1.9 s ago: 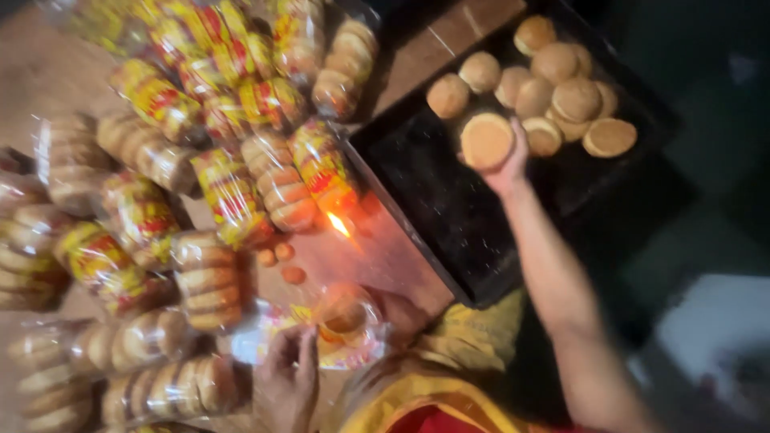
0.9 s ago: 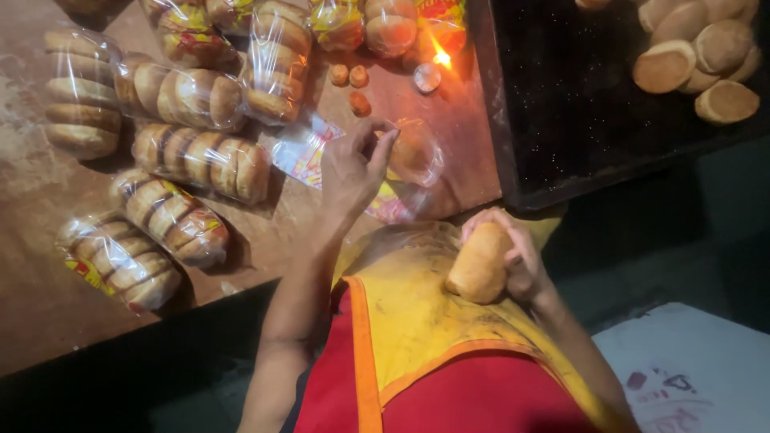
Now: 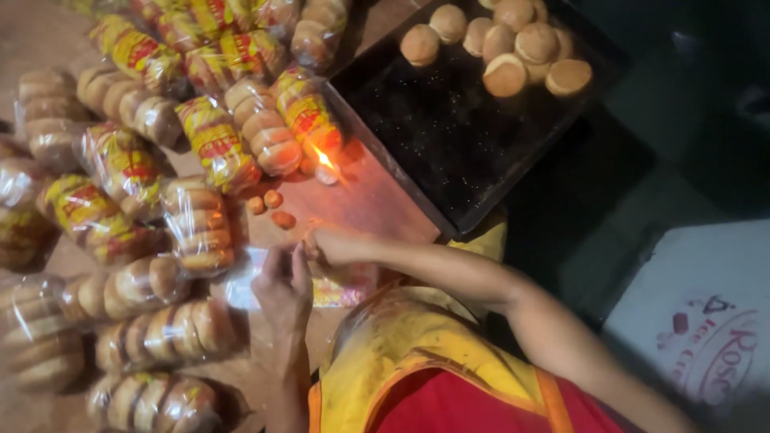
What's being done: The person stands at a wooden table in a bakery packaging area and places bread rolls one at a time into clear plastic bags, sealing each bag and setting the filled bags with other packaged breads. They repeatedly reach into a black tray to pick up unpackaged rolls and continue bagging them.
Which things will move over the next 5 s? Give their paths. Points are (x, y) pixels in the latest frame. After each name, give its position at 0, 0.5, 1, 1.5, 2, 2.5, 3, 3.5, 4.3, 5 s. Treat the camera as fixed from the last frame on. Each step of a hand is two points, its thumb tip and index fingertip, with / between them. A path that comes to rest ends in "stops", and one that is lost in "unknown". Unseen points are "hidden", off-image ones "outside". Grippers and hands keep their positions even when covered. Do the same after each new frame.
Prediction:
printed plastic bread bag: (337, 274) (333, 240) (336, 252) (343, 269) (325, 232) (330, 245) (331, 222) (319, 262) (342, 230) (379, 252)
round bread roll: (504, 76) (504, 76) (534, 97) (335, 240) hidden hidden hidden hidden hidden hidden
round bread roll: (420, 45) (420, 45) (420, 45) (420, 45) (420, 45) (453, 31) (433, 159) (312, 220) hidden hidden
left hand: (301, 247)/(302, 244) (287, 260)/(283, 264) (283, 264)/(276, 268) (305, 242)/(302, 234) (284, 242)/(280, 235) (289, 258)/(287, 252) (286, 224)/(285, 220) (285, 222)/(284, 219) (318, 226)/(329, 193) (369, 258)/(379, 237)
right hand: (316, 258)/(310, 257) (466, 75)/(490, 52) (550, 88)/(545, 84) (348, 260)/(327, 223) (365, 152)/(370, 154) (434, 37)/(457, 14) (463, 145)/(403, 139) (314, 241)/(302, 202) (361, 169)/(367, 183) (391, 176)/(397, 192)

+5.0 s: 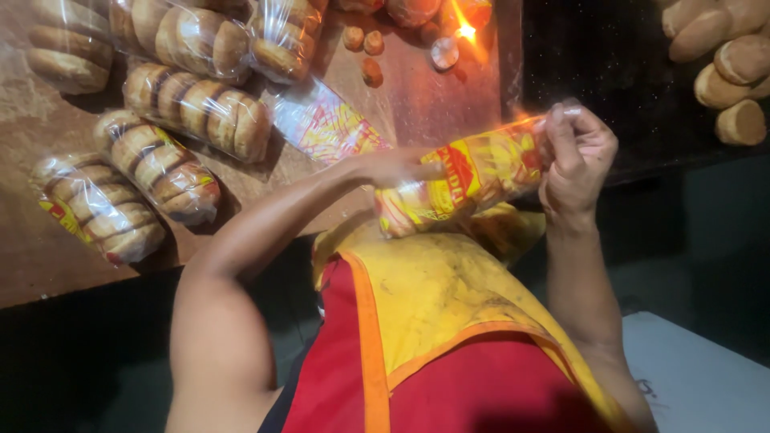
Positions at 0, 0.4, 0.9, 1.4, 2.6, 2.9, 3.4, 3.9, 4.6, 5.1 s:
printed plastic bread bag: (463, 178) (488, 151) (598, 162) (653, 129) (590, 126) (549, 99) (490, 109) (486, 110) (493, 128) (464, 162)
left hand: (442, 177)/(456, 162) (444, 161)/(459, 105) (465, 156)/(489, 140) (466, 143)/(471, 134) (470, 141)/(487, 125) (478, 88)/(481, 69) (470, 59)/(458, 75) (468, 58)/(455, 77) (463, 103)/(443, 90) (428, 168)/(418, 100)
right hand: (555, 111)/(545, 131) (513, 115)/(518, 134) (496, 174)/(514, 155) (492, 145)/(494, 130) (482, 143)/(489, 109) (486, 89)/(485, 85) (471, 68)/(483, 79) (473, 59)/(497, 56) (476, 121)/(502, 103) (469, 137)/(456, 116)

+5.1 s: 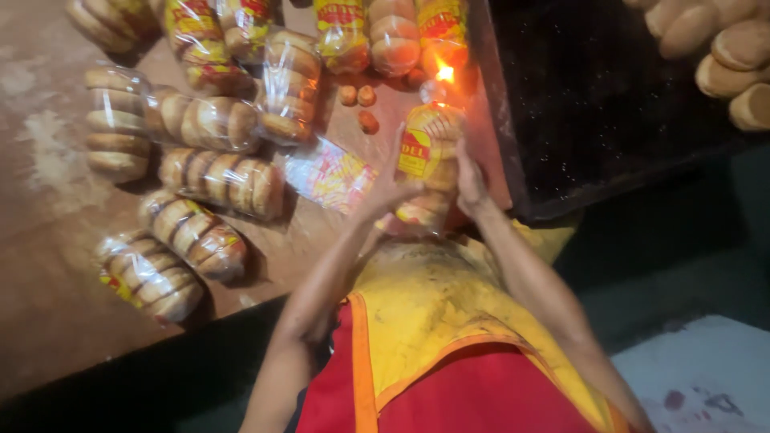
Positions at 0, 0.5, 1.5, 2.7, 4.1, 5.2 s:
printed plastic bread bag: (427, 166) (429, 165) (56, 175) (66, 151) stops
printed plastic bread bag: (337, 179) (337, 179) (337, 179) (396, 184) (455, 153) (428, 171)
round bread roll: (744, 45) (744, 45) (744, 45) (744, 45) (609, 127) hidden
left hand: (423, 183)/(406, 125) (437, 212)/(397, 130) (100, 163)/(45, 157) (375, 165)/(370, 163) (434, 130)/(433, 121) (423, 125)/(427, 118)
right hand: (460, 149)/(448, 133) (487, 157)/(431, 145) (457, 199)/(457, 184) (416, 143)/(427, 121) (590, 175)/(590, 125) (429, 143)/(426, 159)

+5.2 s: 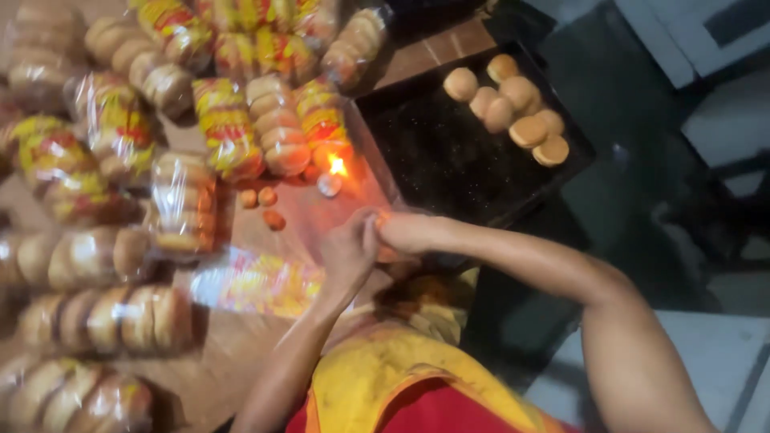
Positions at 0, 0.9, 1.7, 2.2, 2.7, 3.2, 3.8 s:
printed plastic bread bag: (391, 255) (380, 222) (386, 227) (382, 230) (373, 226) (336, 249) (396, 230)
round bread roll: (461, 84) (493, 80) (404, 204) hidden hidden hidden hidden
round bread roll: (528, 131) (528, 131) (528, 131) (528, 131) (528, 131) (547, 114) (439, 194)
left hand: (376, 215)/(377, 208) (358, 218)/(359, 212) (370, 195)/(371, 187) (362, 196)/(365, 184) (350, 208)/(351, 205) (299, 239)/(303, 231) (382, 188)/(377, 183)
right hand: (376, 225)/(376, 239) (514, 75)/(478, 73) (398, 216)/(405, 182) (370, 226)/(378, 231) (425, 217)/(426, 214) (541, 128)/(553, 115) (456, 212)/(453, 169)

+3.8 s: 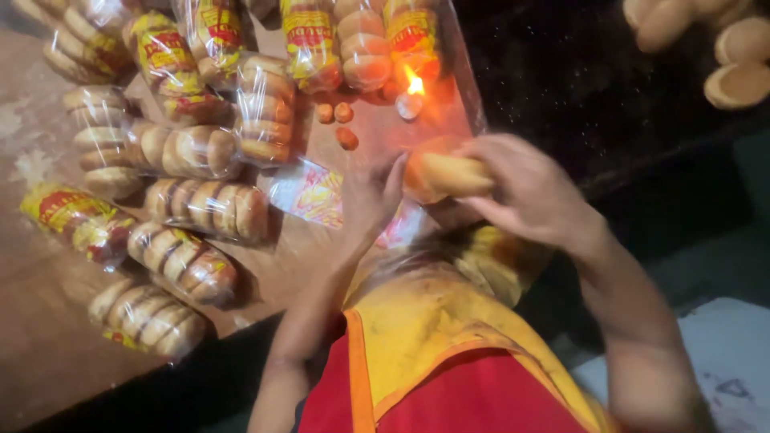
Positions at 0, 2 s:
printed plastic bread bag: (421, 198) (385, 181)
round bread roll: (745, 42) (654, 73)
left hand: (404, 156)/(404, 148) (342, 191)/(340, 185)
right hand: (470, 197)/(471, 148) (692, 78)/(641, 28)

